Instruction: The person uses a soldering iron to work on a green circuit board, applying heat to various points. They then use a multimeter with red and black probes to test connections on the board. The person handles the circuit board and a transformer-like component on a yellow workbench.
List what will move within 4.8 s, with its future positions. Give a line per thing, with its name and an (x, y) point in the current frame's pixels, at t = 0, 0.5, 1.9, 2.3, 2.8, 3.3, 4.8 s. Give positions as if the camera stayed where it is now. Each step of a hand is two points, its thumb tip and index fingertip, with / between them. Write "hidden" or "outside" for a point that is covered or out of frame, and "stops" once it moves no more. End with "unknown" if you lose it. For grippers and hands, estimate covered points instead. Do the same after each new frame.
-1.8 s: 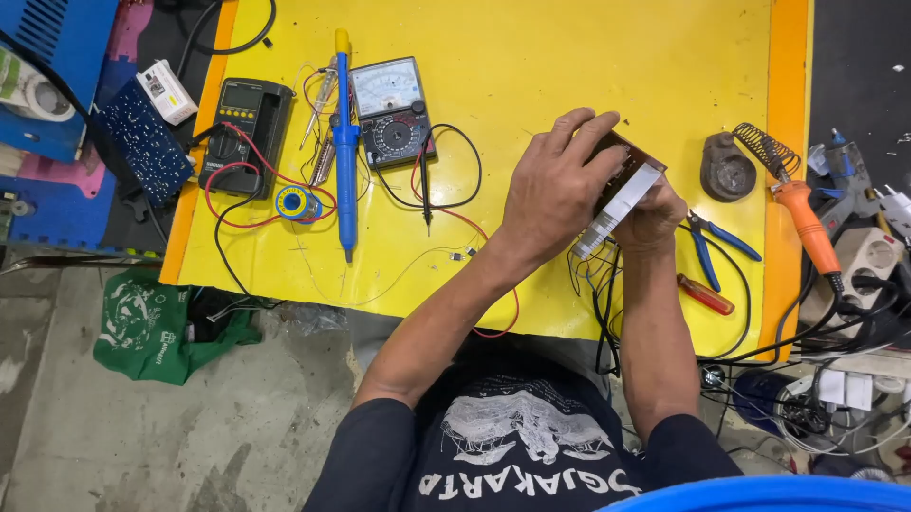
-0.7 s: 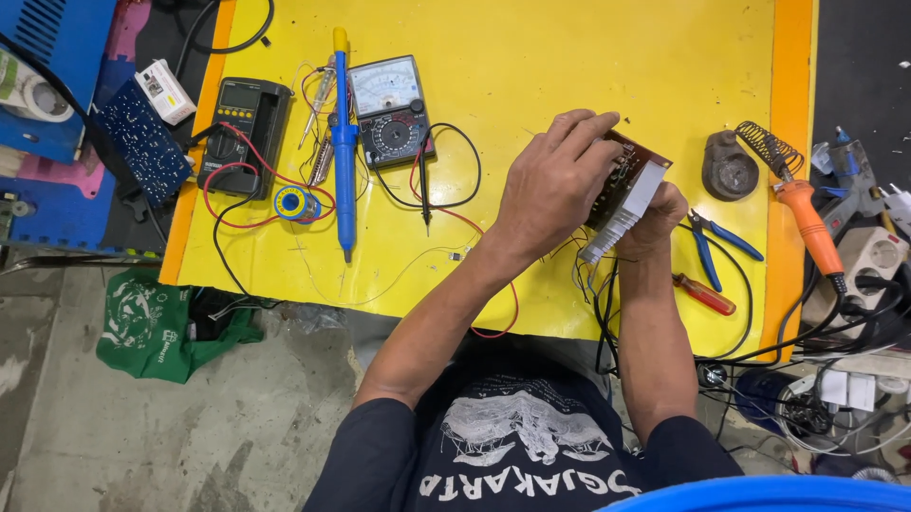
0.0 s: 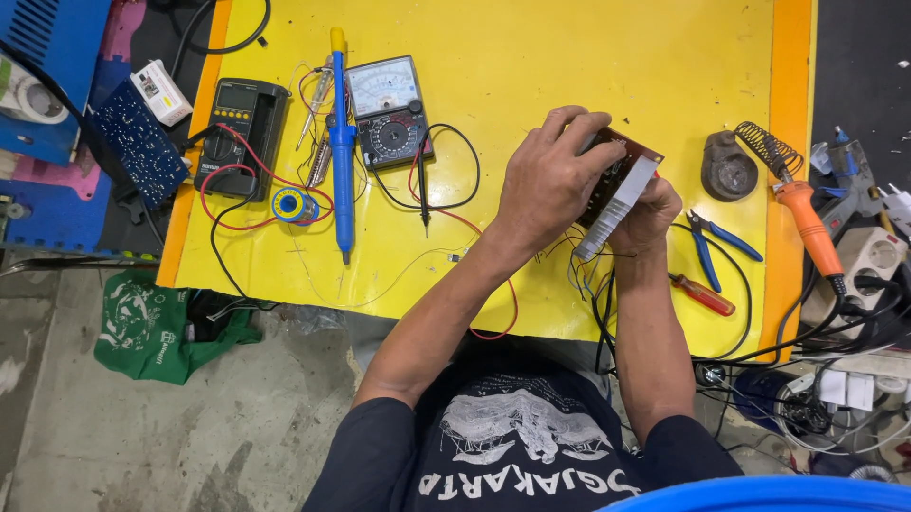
left hand: (608, 156)/(623, 151) (599, 157)/(613, 155) (589, 161)/(599, 154) (588, 156)/(593, 144) (589, 144)/(596, 139) (584, 147)/(595, 142) (590, 159)/(585, 153)
right hand: (634, 200)/(618, 148) (626, 198)/(612, 148) (617, 201)/(600, 154) (624, 189)/(609, 169) (616, 169)/(605, 173) (613, 165)/(604, 172) (616, 193)/(609, 175)

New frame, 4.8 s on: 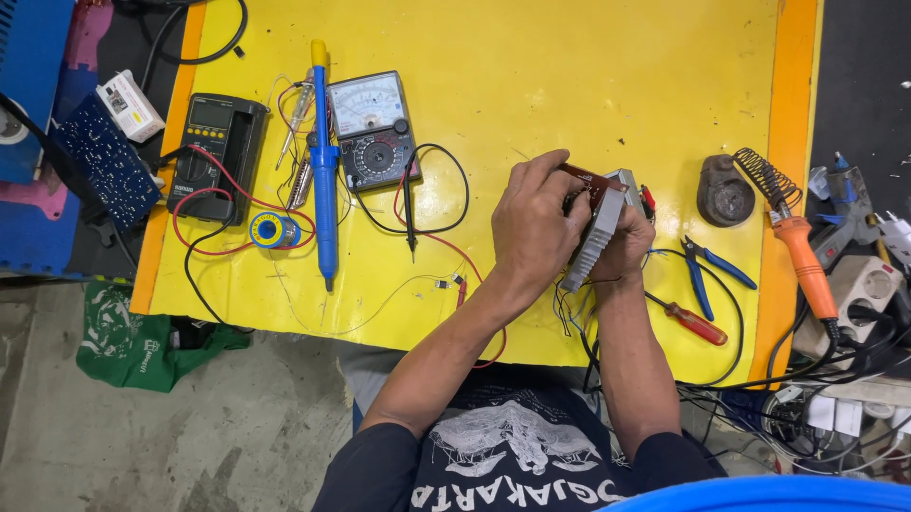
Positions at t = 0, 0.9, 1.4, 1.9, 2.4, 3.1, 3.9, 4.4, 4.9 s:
green circuit board with heatsink: (594, 222) (590, 222) (588, 224) (589, 226) (591, 227) (584, 226) (540, 234) (530, 228) (555, 236)
left hand: (582, 195)/(577, 188) (579, 195)/(575, 186) (579, 194)/(578, 187) (582, 193)/(588, 189) (581, 193)/(587, 193) (582, 189)/(572, 179) (533, 228)/(530, 227) (516, 257)/(516, 229) (514, 249)/(518, 227)
right hand: (609, 221)/(603, 203) (605, 220)/(595, 201) (606, 224)/(591, 198) (609, 224)/(592, 192) (606, 224)/(589, 199) (603, 227)/(582, 200) (542, 263)/(543, 189) (518, 254)/(527, 193) (804, 278)/(795, 280)

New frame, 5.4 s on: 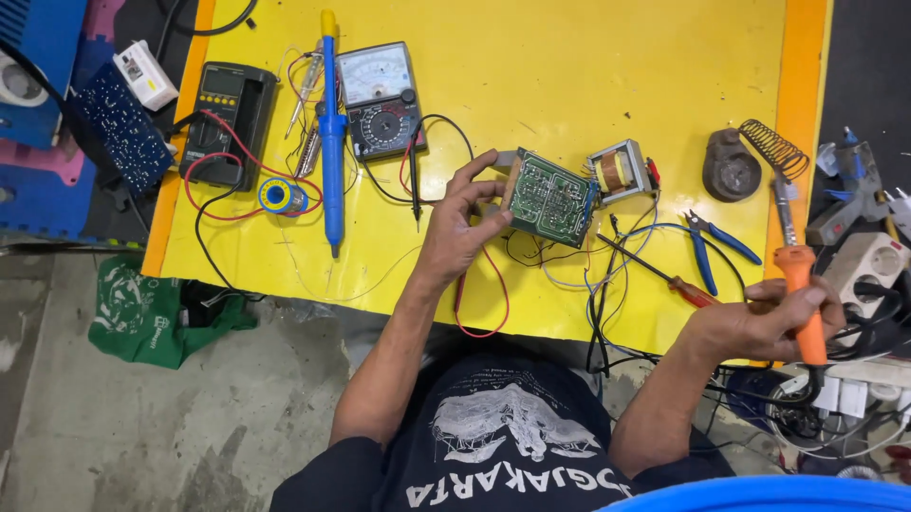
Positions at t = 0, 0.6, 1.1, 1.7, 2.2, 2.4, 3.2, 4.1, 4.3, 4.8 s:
green circuit board with heatsink: (549, 199) (556, 201) (556, 203) (557, 203) (557, 204) (557, 203) (541, 192) (529, 190) stops
orange soldering iron: (800, 282) (642, 251) (639, 250) (639, 251) (638, 251) (638, 251) (620, 255) (624, 244) (620, 241) (603, 245)
thin solder wire strand: (369, 290) (369, 290) (369, 290) (369, 290) (369, 290) (369, 290) (369, 290) (369, 290) (341, 298) (360, 288)
left hand: (511, 214)/(514, 191) (520, 224)/(518, 196) (521, 224)/(519, 198) (520, 225)/(520, 198) (519, 226)/(520, 202) (521, 226)/(521, 201) (505, 183)/(503, 182) (459, 255)/(449, 241) (428, 237)/(424, 236) (461, 187)/(461, 179)
right hand: (819, 296)/(808, 289) (651, 251)/(648, 239) (647, 248)/(641, 241) (647, 248)/(641, 241) (646, 249)/(640, 242) (650, 253)/(643, 243) (623, 258)/(623, 241) (633, 247)/(631, 234) (627, 245)/(626, 229) (603, 253)/(604, 235)

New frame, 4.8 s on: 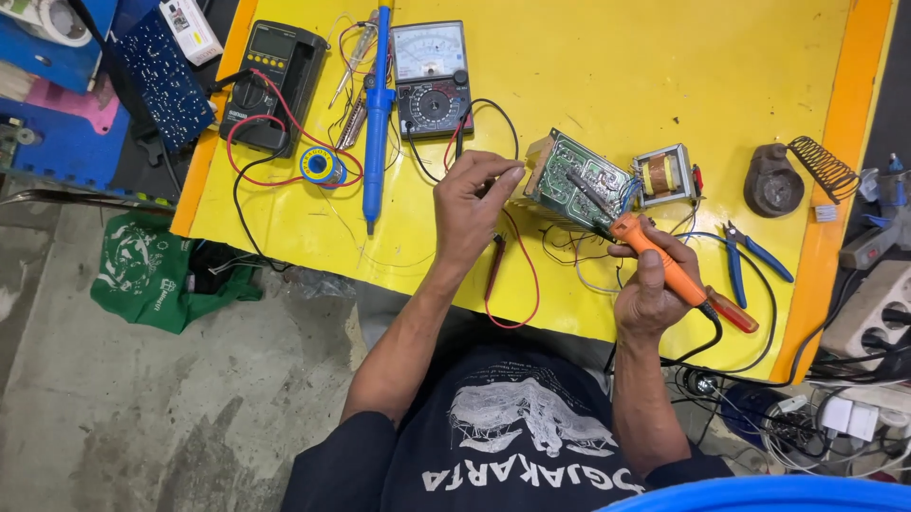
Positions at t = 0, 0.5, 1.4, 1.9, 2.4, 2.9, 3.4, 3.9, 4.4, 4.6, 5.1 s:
thin solder wire strand: (404, 265) (417, 254) (417, 251) (418, 252) (420, 253) (426, 253) stops
left hand: (519, 172)/(520, 164) (529, 177)/(532, 170) (530, 176)/(534, 171) (532, 177)/(535, 172) (533, 177)/(534, 170) (530, 174)/(533, 172) (531, 175)/(533, 173) stops
right hand: (651, 253)/(653, 235) (636, 253)/(637, 238) (635, 252)/(635, 237) (635, 251)/(636, 236) (635, 250)/(635, 235) (647, 257)/(647, 241) (640, 254)/(641, 238) stops

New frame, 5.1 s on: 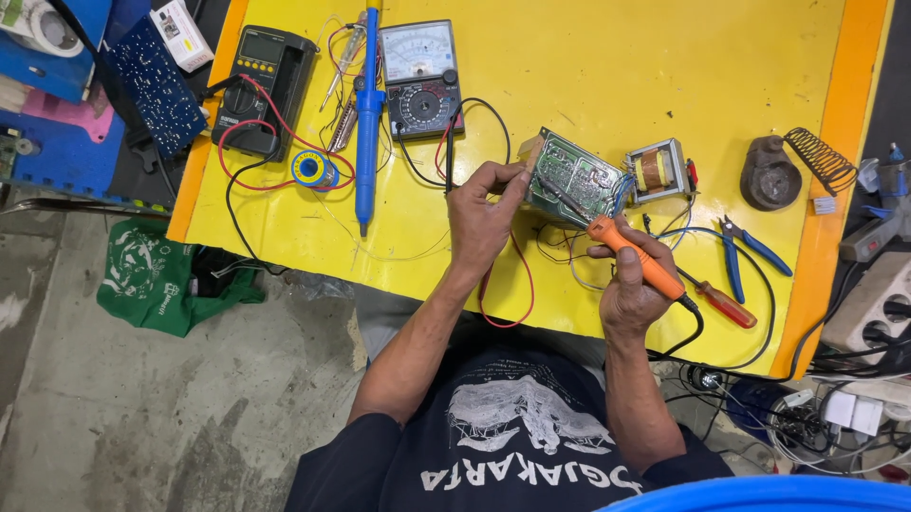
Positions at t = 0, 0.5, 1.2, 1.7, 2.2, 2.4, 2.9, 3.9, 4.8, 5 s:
orange soldering iron: (623, 247) (623, 246) (635, 248) (630, 234) (607, 208) (605, 209) (605, 207) (609, 207) (590, 223) (564, 228)
thin solder wire strand: (403, 259) (403, 258) (406, 256) (408, 255) (409, 244) (407, 241) (406, 236) (419, 246) stops
left hand: (525, 177)/(526, 171) (526, 178)/(527, 172) (522, 173)/(524, 167) (519, 174)/(523, 171) (507, 166)/(509, 164) (506, 167)/(506, 166) (503, 166)/(505, 166) (506, 170)/(508, 169) (530, 221)/(529, 220) (533, 230)/(533, 230)
right hand: (627, 250)/(628, 234) (626, 248)/(627, 235) (638, 253)/(640, 235) (602, 243)/(622, 225) (575, 224)/(597, 203) (574, 225)/(594, 205) (573, 224)/(591, 205) (580, 221)/(595, 200) (563, 240)/(582, 219) (542, 236)/(557, 222)

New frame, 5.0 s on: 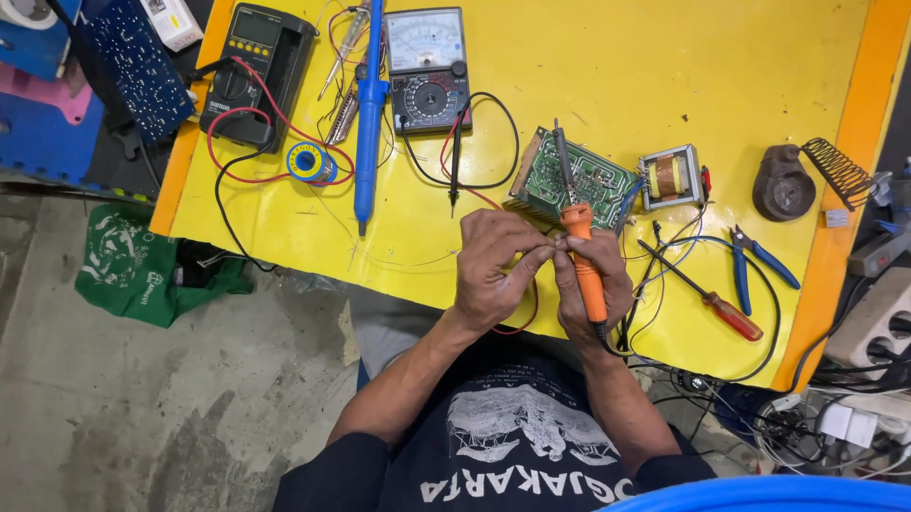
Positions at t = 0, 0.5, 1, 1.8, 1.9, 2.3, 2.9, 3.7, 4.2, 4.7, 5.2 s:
green circuit board with heatsink: (575, 182) (575, 182) (575, 182) (575, 183) (579, 185) (585, 202) stops
orange soldering iron: (582, 243) (597, 238) (639, 244) (607, 208) (611, 207) (632, 218) (640, 235) (625, 248) (656, 269) (667, 302) (647, 295)
thin solder wire strand: (424, 262) (415, 264) (404, 267) (409, 265) (411, 263) (419, 268) (421, 267) (422, 269) (415, 269) (415, 275) (412, 276)
left hand: (552, 246)/(552, 246) (544, 244)/(542, 240) (512, 187)/(515, 189) (519, 176)/(517, 176) (518, 180)/(516, 181) (531, 206)/(528, 207) (540, 218)/(540, 218) (537, 235)/(539, 234) (525, 206)/(526, 210) (524, 211)/(522, 216) (527, 215)/(526, 219)
right hand: (559, 250)/(576, 237) (568, 244)/(589, 237) (625, 248)/(636, 236) (571, 224)/(602, 196) (575, 225)/(605, 198) (592, 239)/(626, 210) (599, 247)/(626, 226) (597, 243)/(613, 243) (626, 259)/(646, 248) (677, 297)/(667, 286) (646, 289)/(641, 275)

